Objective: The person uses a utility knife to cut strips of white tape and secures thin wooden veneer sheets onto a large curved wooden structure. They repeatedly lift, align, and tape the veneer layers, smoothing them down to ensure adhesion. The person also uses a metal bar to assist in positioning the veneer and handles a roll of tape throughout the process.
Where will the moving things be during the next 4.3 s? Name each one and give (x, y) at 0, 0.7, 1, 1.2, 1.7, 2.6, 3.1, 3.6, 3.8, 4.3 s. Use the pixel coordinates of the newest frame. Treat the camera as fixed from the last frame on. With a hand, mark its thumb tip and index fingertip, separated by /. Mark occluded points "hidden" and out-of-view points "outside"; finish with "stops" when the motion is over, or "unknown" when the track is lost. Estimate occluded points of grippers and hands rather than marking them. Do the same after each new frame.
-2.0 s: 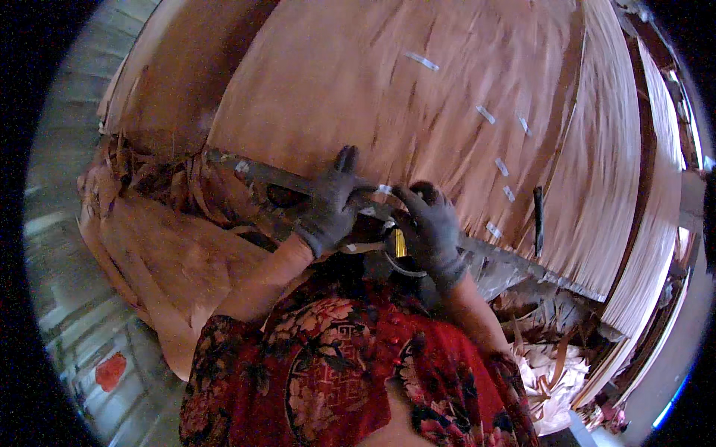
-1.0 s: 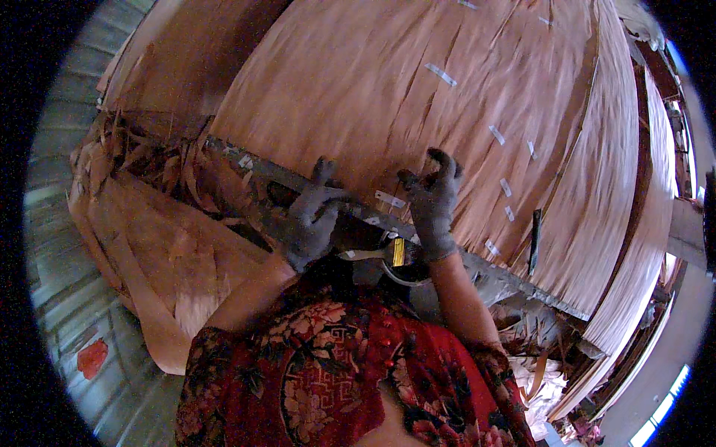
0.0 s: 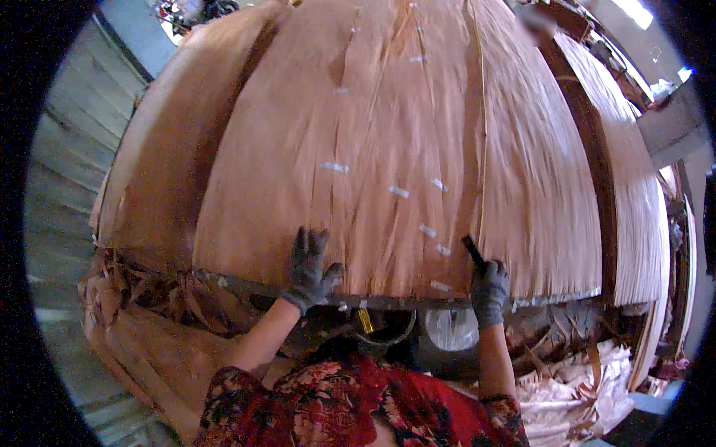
black utility knife: (475, 255) (467, 246) (465, 220) (465, 223) (489, 218) (490, 309) (502, 324) (471, 303) (455, 305) (467, 307)
large taped wood veneer sheet: (392, 140) (392, 140) (392, 140) (392, 140) (392, 140) (392, 140) (381, 109) (467, 105) (470, 108) (471, 121)
left hand: (337, 269)/(325, 234) (227, 260)/(194, 253) (226, 259)/(194, 259) (228, 254)/(196, 259) (206, 250)/(182, 247) (209, 263)/(178, 260) (228, 243)/(229, 234) (462, 198)/(465, 169) (499, 210)/(504, 185) (523, 256)/(520, 225)
right hand: (480, 270)/(487, 265) (471, 232)/(475, 223) (451, 234)/(470, 210) (448, 235)/(472, 210) (478, 234)/(489, 228) (483, 315)/(483, 319) (485, 328)/(486, 331) (455, 317)/(453, 320) (442, 318)/(436, 318) (451, 323)/(452, 314)

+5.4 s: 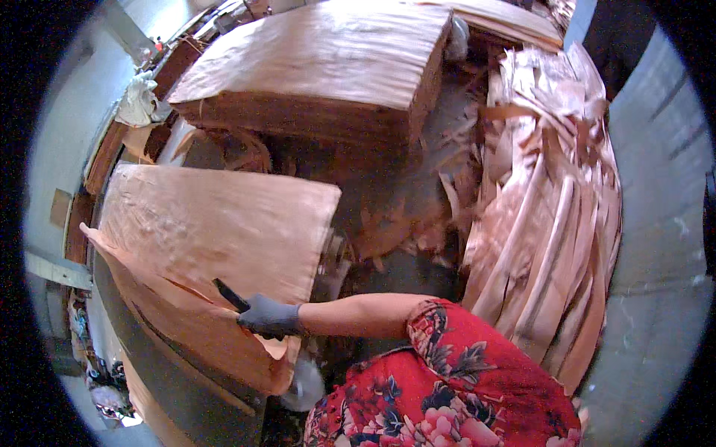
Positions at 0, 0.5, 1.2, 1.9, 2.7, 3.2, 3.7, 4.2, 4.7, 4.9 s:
black utility knife: (233, 297) (301, 111) (389, 4) outside (447, 16) (435, 10) (462, 16) (453, 13) (447, 9) (440, 8)
large taped wood veneer sheet: (207, 251) (217, 215) (263, 95) (295, 55) (323, 55) (324, 52) (339, 49) (331, 59) (333, 63) (329, 66)
left hand: (262, 332)/(256, 327) (205, 330)/(201, 334) (276, 191)/(272, 200) (326, 119)/(319, 125) (382, 111)/(377, 114) (369, 63)/(365, 72) (413, 111)/(408, 117) (392, 108)/(389, 113) (403, 102)/(400, 109) (399, 98)/(396, 105)
right hand: (244, 321)/(253, 326) (306, 129)/(306, 135) (392, 12)/(396, 14) (411, 2)/(414, 5) (450, 22)/(443, 11) (433, 14)/(431, 13) (460, 18)/(458, 17) (449, 16)/(445, 7) (447, 13)/(440, 3) (439, 12)/(434, 4)

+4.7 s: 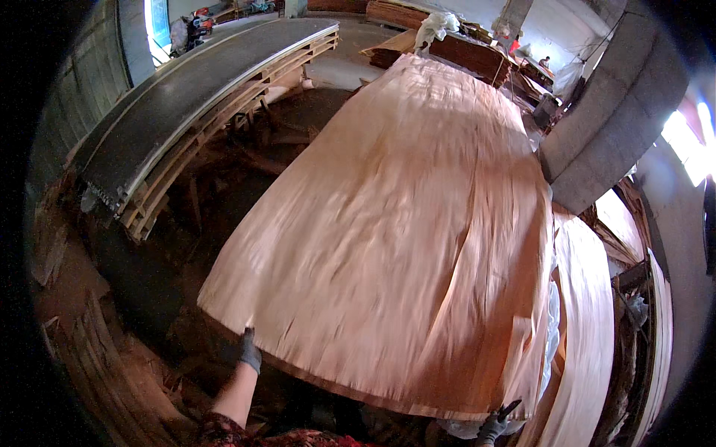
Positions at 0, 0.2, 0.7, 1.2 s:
black utility knife: (508, 410) (513, 397) (537, 393) (533, 391)
large taped wood veneer sheet: (408, 229) (405, 224) (389, 247) (388, 249)
left hand: (249, 323)/(255, 319) (252, 317)/(257, 314) (278, 307)/(279, 307) (273, 310)/(273, 310)
right hand: (500, 409)/(523, 396) (503, 395)/(523, 384) (527, 386)/(547, 380) (519, 388)/(541, 381)

